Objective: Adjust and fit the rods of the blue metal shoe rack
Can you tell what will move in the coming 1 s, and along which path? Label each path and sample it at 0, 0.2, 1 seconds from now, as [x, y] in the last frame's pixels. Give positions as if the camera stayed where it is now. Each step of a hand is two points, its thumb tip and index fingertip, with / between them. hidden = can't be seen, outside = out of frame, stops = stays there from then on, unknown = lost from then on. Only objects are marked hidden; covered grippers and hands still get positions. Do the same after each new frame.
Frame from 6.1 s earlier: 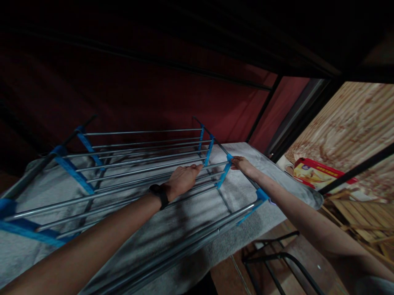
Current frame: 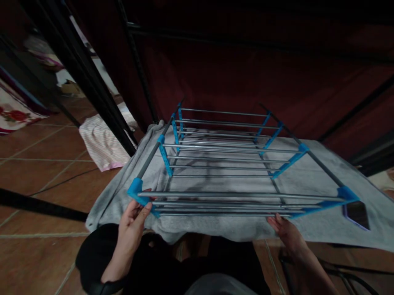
left hand: [152, 204]/[149, 193] [147, 207]/[143, 195] [125, 182]/[135, 176]

